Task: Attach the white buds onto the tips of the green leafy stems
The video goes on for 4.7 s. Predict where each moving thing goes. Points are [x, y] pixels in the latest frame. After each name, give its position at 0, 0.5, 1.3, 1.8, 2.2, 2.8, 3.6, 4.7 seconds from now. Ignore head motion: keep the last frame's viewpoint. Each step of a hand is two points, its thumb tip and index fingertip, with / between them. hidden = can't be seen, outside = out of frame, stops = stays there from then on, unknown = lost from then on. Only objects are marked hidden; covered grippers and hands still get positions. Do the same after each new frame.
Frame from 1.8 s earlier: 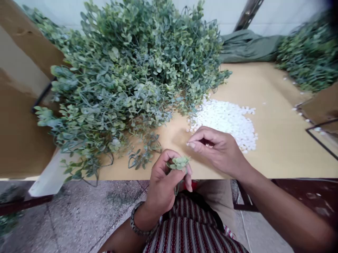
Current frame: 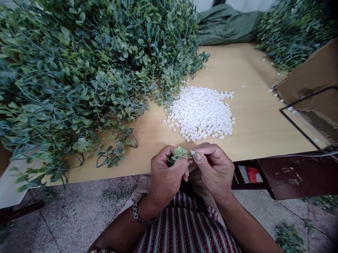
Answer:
green leafy sprig: [179, 155] [180, 155] [181, 157] [180, 156] [183, 159] [183, 160] [186, 153] [189, 156]
small white bud: [192, 152] [192, 153] [191, 156] [189, 157] [192, 160] [197, 164] [200, 157] [202, 161]
small white bud: hidden hidden hidden hidden hidden hidden [218, 137] [207, 152]
left hand: [187, 157]/[183, 164] [186, 158]/[184, 164] [186, 161]/[184, 163] [185, 159]/[183, 162] [192, 161]/[187, 169] [193, 159]/[191, 165] [196, 154]/[194, 155] [201, 153]/[199, 158]
right hand: [194, 154]/[195, 155] [194, 156]/[194, 155] [192, 160]/[191, 158] [191, 161]/[189, 160] [195, 155]/[193, 158] [204, 156]/[199, 155] [225, 138]/[219, 137] [207, 156]/[211, 156]

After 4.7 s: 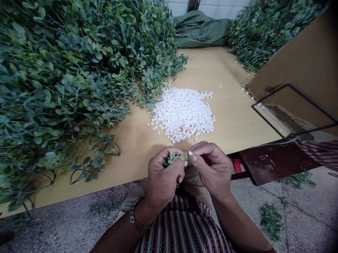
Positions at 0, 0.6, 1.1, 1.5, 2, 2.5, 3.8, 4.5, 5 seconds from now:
green leafy sprig: [173, 159] [172, 157] [173, 158] [176, 159] [176, 160] [174, 159] [176, 160] [180, 163] [182, 161]
small white bud: [190, 153] [189, 152] [189, 151] [189, 152] [191, 154] [191, 153] [191, 155] [192, 160] [197, 161]
left hand: [184, 155]/[183, 160] [183, 153]/[181, 158] [182, 154]/[181, 159] [185, 157]/[186, 159] [186, 158]/[188, 159] [187, 156]/[185, 160] [184, 158]/[185, 161] [187, 162]/[190, 166] [194, 163]/[190, 161]
right hand: [191, 157]/[193, 157] [190, 156]/[192, 156] [189, 154]/[192, 155] [190, 156]/[190, 156] [191, 157]/[192, 156] [191, 157]/[193, 157] [192, 157]/[194, 159] [193, 163]/[193, 164] [204, 156]/[203, 148]

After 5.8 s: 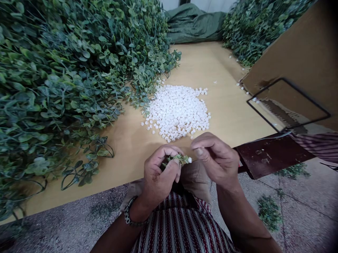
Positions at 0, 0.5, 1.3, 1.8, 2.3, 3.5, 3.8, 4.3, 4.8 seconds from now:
green leafy sprig: [175, 160] [171, 153] [173, 159] [172, 159] [172, 159] [172, 162] stops
small white bud: [190, 160] [186, 148] hidden hidden hidden hidden hidden hidden hidden
small white bud: hidden hidden [186, 152] [185, 153] [185, 153] [185, 156] [186, 158] [185, 160] [184, 161]
left hand: [178, 157]/[179, 164] [176, 152]/[177, 156] [182, 156]/[182, 162] [179, 156]/[181, 162] [179, 157]/[181, 164] [181, 157]/[184, 166] stops
right hand: [196, 150]/[193, 152] [193, 138]/[190, 141] [188, 152]/[190, 156] [187, 152]/[187, 156] [188, 155]/[186, 156] [189, 159]/[186, 157] [189, 160]/[184, 158] [188, 161]/[183, 158] [186, 161]/[181, 159]

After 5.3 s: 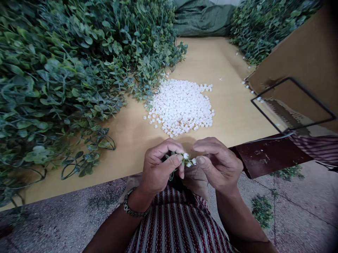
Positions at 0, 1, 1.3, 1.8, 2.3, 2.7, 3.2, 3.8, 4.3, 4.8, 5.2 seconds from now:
green leafy sprig: [177, 161] [175, 169] [177, 171] [183, 187] hidden hidden hidden hidden hidden hidden hidden
green leafy sprig: [80, 163] [80, 163] [80, 163] [80, 163] [80, 163] [58, 169] [20, 180] [92, 161] [104, 167] [101, 167] [152, 146]
pale green leafy sprig: hidden hidden hidden hidden hidden hidden hidden outside outside hidden [24, 150]
small white bud: [194, 162] [190, 166] [188, 167] [193, 192] hidden hidden hidden hidden hidden hidden hidden
small white bud: [186, 156] [183, 160] [182, 161] [188, 188] hidden hidden hidden hidden hidden hidden hidden
left hand: [185, 156]/[186, 160] [189, 158]/[186, 161] [184, 161]/[185, 162] [186, 184]/[187, 187] [190, 174]/[188, 170] [79, 175]/[76, 160] [20, 189]/[16, 190] [83, 180]/[73, 172] [6, 226]/outside unknown
right hand: [196, 158]/[195, 149] [185, 167]/[181, 162] [187, 172]/[186, 154] [210, 162]/[210, 149] [173, 140]/[170, 141] [170, 141]/[168, 141] [122, 166]/[114, 165] [90, 173]/[83, 160] [102, 173]/[98, 166] [106, 169]/[94, 167] [146, 151]/[144, 145]

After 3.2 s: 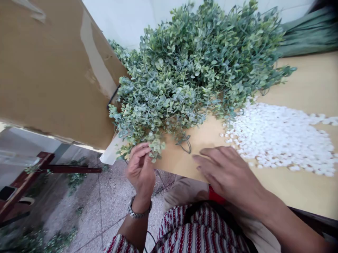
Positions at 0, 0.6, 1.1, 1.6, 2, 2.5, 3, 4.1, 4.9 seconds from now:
green leafy sprig: [153, 146] [190, 151] [195, 159] [193, 159] [243, 161] [268, 175] [267, 199] [258, 187] [235, 169]
pale green leafy sprig: hidden [127, 153] [126, 155] [108, 167] [157, 131] hidden hidden hidden hidden
left hand: [149, 151]/[150, 151] [177, 162]/[178, 154] [135, 166]/[120, 161] [118, 177]/[102, 176] [160, 148]/[156, 138] [213, 179]/[215, 161] [260, 195]/[275, 177] [286, 201]/[285, 192] [251, 170]/[244, 174]
right hand: [203, 165]/[195, 161] [184, 160]/[180, 148] [190, 164]/[187, 157] [193, 162]/[187, 157] [232, 163]/[233, 157] [259, 176]/[254, 165] [269, 206]/[266, 193] [257, 194]/[241, 202] [284, 173]/[269, 169]

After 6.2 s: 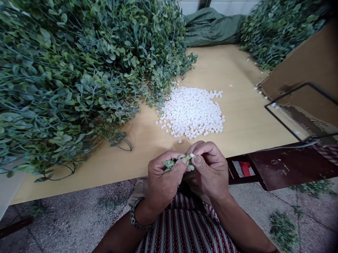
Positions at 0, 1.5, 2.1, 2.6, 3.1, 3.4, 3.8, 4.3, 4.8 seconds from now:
green leafy sprig: [178, 163] [183, 168] [179, 162] [173, 162] [157, 158] [159, 153] [166, 155] [172, 157] [174, 157]
small white bud: [192, 155] [193, 160] [190, 158] [183, 158] [163, 152] [166, 147] [172, 148] [181, 151] [183, 152]
left hand: [185, 158]/[187, 165] [190, 163]/[195, 168] [190, 160]/[190, 164] [189, 166]/[181, 163] [171, 154]/[167, 159] [171, 150]/[166, 158] [177, 152]/[174, 159] [181, 154]/[175, 166] [181, 156]/[177, 167]
right hand: [192, 157]/[196, 158] [195, 163]/[195, 166] [198, 167]/[194, 156] [190, 163]/[190, 168] [192, 140]/[186, 140] [182, 140]/[181, 144] [186, 151]/[188, 155] [189, 153]/[189, 157] [189, 157]/[187, 157]

